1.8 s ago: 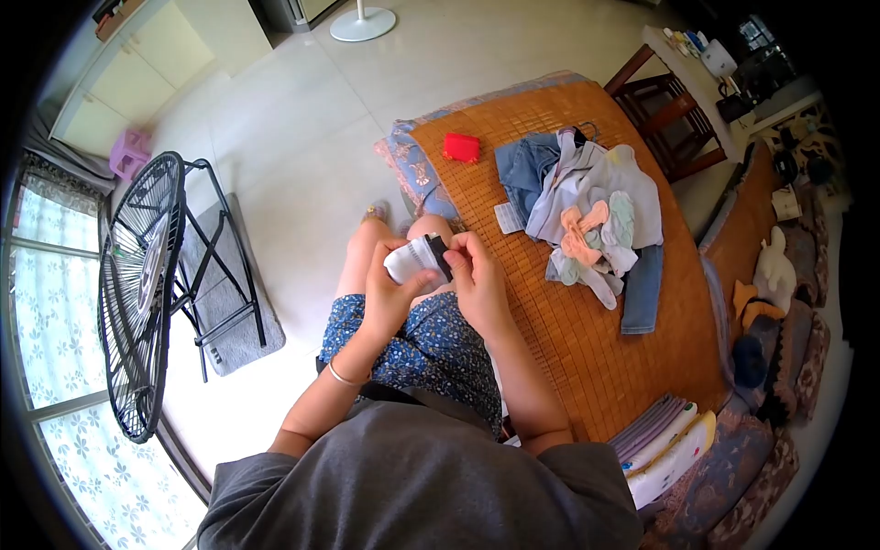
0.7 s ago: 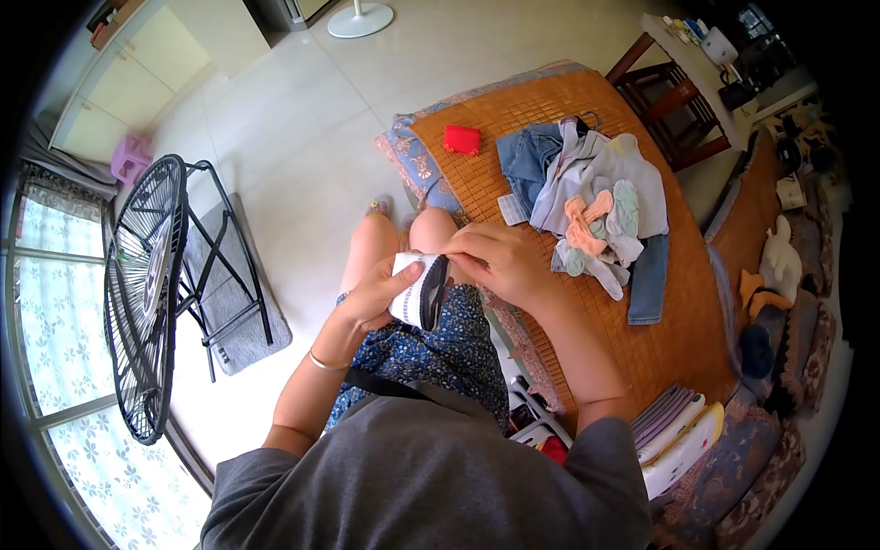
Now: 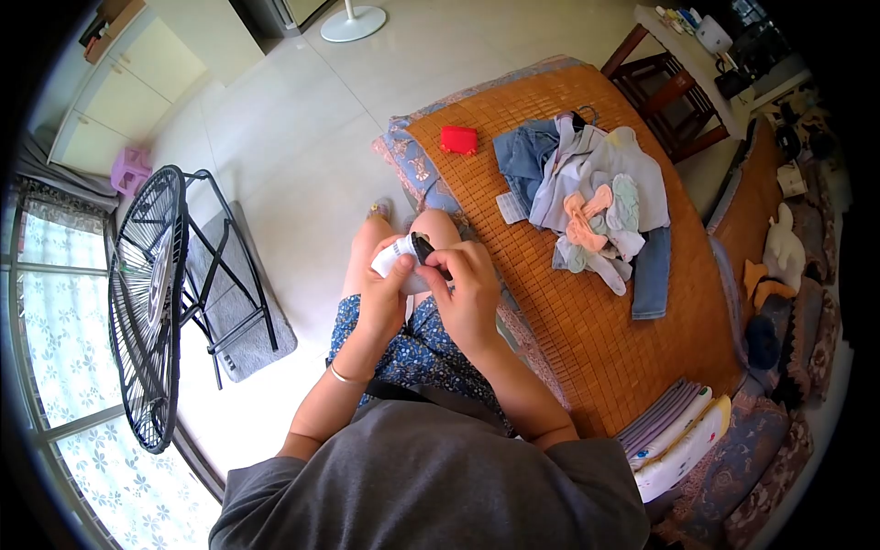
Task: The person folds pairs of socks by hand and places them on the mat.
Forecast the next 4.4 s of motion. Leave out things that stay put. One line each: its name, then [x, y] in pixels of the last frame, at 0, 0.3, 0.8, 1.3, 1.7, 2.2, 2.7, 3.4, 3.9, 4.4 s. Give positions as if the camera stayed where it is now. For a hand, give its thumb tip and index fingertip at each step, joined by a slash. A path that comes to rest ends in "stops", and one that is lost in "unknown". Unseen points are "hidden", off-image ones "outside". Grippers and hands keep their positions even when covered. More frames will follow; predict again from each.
folded white socks with black cuff: [406, 260] [412, 260] [422, 258] [426, 248] [431, 239] [450, 233] [454, 235] [442, 255] [428, 263] [440, 269]
left hand: [406, 254]/[410, 238] [401, 244]/[415, 227] [417, 267]/[416, 247] [412, 251]/[409, 226] [420, 253]/[400, 207] [417, 260]/[414, 246] [427, 263]/[424, 254] [431, 271]/[430, 248] [424, 276]/[422, 256] [423, 278]/[414, 263]
right hand: [427, 267]/[437, 259] [436, 249]/[442, 253] [427, 272]/[436, 251] [437, 271]/[443, 248] [434, 270]/[448, 227] [438, 264]/[461, 226] [435, 266]/[462, 229] [450, 289]/[456, 266] [446, 259]/[455, 252] [458, 239]/[461, 236]

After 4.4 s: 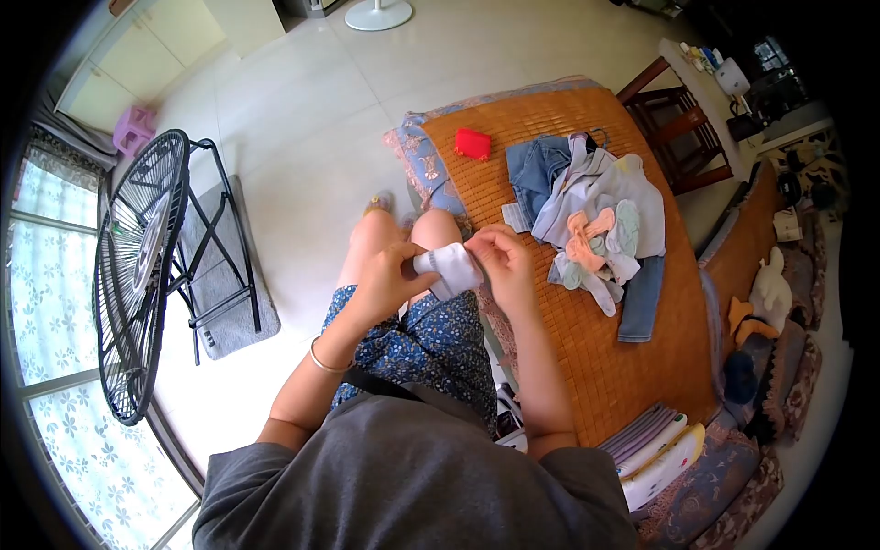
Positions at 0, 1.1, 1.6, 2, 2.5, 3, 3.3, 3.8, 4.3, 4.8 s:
folded white socks with black cuff: [450, 269] [441, 261] [446, 263] [463, 253] [465, 258] [467, 255] [462, 255] [449, 261] [440, 269] [441, 258]
left hand: [431, 276]/[423, 260] [423, 244]/[424, 247] [429, 234]/[430, 233] [436, 263]/[424, 255] [442, 276]/[434, 267] [439, 263]/[436, 245] [444, 248]/[445, 249] [439, 238]/[437, 244] [424, 227]/[426, 224] [426, 234]/[423, 235]
right hand: [472, 243]/[474, 239] [466, 240]/[452, 253] [477, 230]/[459, 246] [500, 238]/[475, 233] [503, 243]/[469, 242] [514, 246]/[486, 242] [484, 251]/[481, 249] [475, 244]/[465, 255] [456, 243]/[455, 251] [465, 239]/[459, 253]

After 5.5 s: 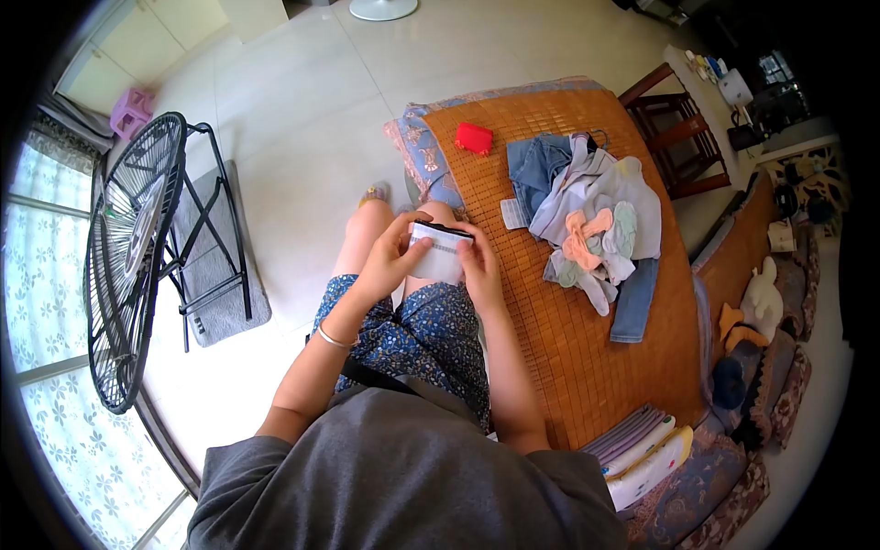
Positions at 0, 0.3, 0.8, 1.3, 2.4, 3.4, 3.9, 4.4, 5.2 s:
folded white socks with black cuff: [439, 253] [438, 256] [433, 251] [438, 245] [489, 173] [473, 156] stops
left hand: [429, 240]/[430, 220] [430, 245]/[431, 225] [432, 248]/[426, 234] [433, 266]/[425, 225] [448, 248]/[453, 253] [446, 244]/[451, 249] [446, 245]/[449, 250] [445, 246]/[447, 250] [439, 246]/[441, 251]
right hand: [468, 236]/[460, 227] [457, 241]/[454, 238] [444, 252]/[445, 254] [446, 254]/[448, 248] [501, 176]/[497, 180] [482, 156]/[486, 162] [481, 156]/[491, 160] [555, 185]/[559, 188] [618, 283]/[614, 283]

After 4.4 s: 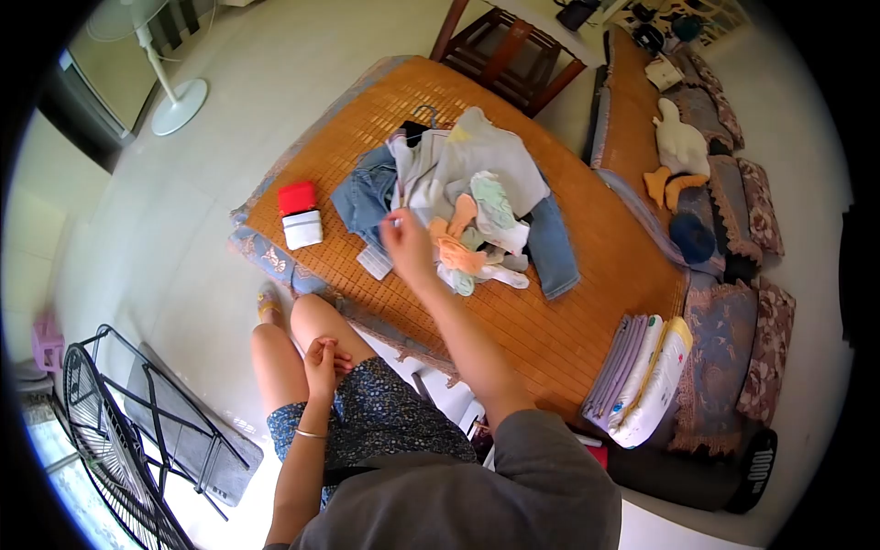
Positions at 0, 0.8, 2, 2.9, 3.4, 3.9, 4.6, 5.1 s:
white sock with pink print: [507, 235] [505, 231] [382, 334] [276, 378] [281, 381] [284, 386] [284, 385] [287, 379]
left hand: [330, 340]/[335, 341] [326, 343]/[331, 344] [358, 382]/[308, 347] [276, 385]/[275, 360] [249, 381]/[258, 374] [268, 389]/[260, 374] [256, 391]/[260, 384] [250, 381]/[250, 372]
right hand: [382, 225]/[390, 222] [519, 246]/[516, 248] [394, 310]/[376, 310] [286, 399]/[282, 387] [304, 364]/[308, 356] [294, 376]/[289, 364] [287, 381]/[286, 364] [307, 360]/[305, 355]

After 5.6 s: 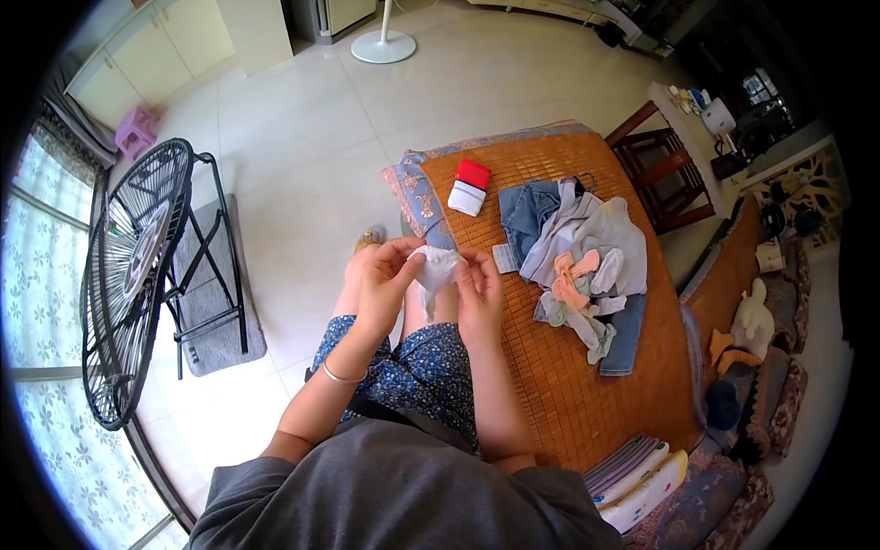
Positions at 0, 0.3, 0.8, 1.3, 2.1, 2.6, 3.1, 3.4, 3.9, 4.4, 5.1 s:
white sock with pink print: [435, 274] [436, 274] [433, 287] [437, 275] [428, 266] [434, 269] [425, 292] [430, 279] [441, 286] [435, 269] [446, 276]
left hand: [420, 256]/[424, 242] [415, 254]/[415, 255] [413, 250]/[413, 251] [419, 268]/[422, 276] [401, 250]/[408, 264] [408, 258]/[414, 268] [406, 261]/[412, 267] [406, 262]/[408, 265] [401, 262]/[405, 262] [426, 275]/[432, 256] [437, 260]/[441, 248]
right hand: [461, 261]/[460, 257] [469, 261]/[465, 264] [471, 259]/[466, 258] [475, 246]/[471, 245] [453, 265]/[452, 272] [468, 249]/[463, 251] [450, 268]/[441, 286] [459, 264]/[455, 268] [436, 267]/[443, 268] [476, 258]/[478, 257] [465, 260]/[460, 257]

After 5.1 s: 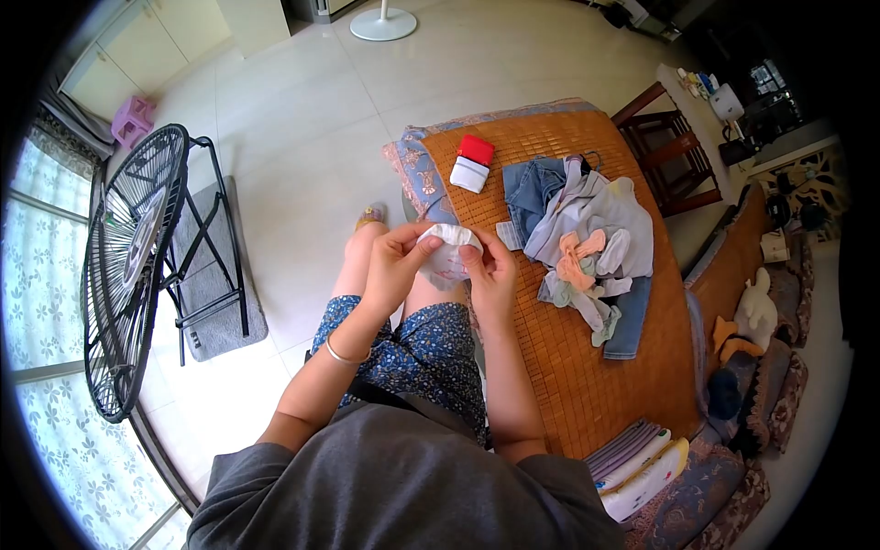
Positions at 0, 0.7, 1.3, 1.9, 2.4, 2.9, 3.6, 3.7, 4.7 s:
white sock with pink print: [447, 256] [453, 250] [445, 264] [443, 264] [443, 271] stops
left hand: [438, 238]/[442, 225] [430, 229]/[440, 229] [438, 257]/[444, 260] [433, 248]/[426, 229] [421, 283]/[426, 279] [428, 282]/[429, 292] [427, 286]/[429, 294] [427, 285]/[429, 294] [433, 299]/[418, 298]
right hand: [467, 238]/[462, 235] [482, 231]/[472, 226] [459, 254]/[455, 258] [456, 248]/[458, 259] [466, 284]/[456, 288] [454, 280]/[456, 286] [442, 323]/[460, 306] [440, 318]/[459, 307] [455, 302]/[465, 305]

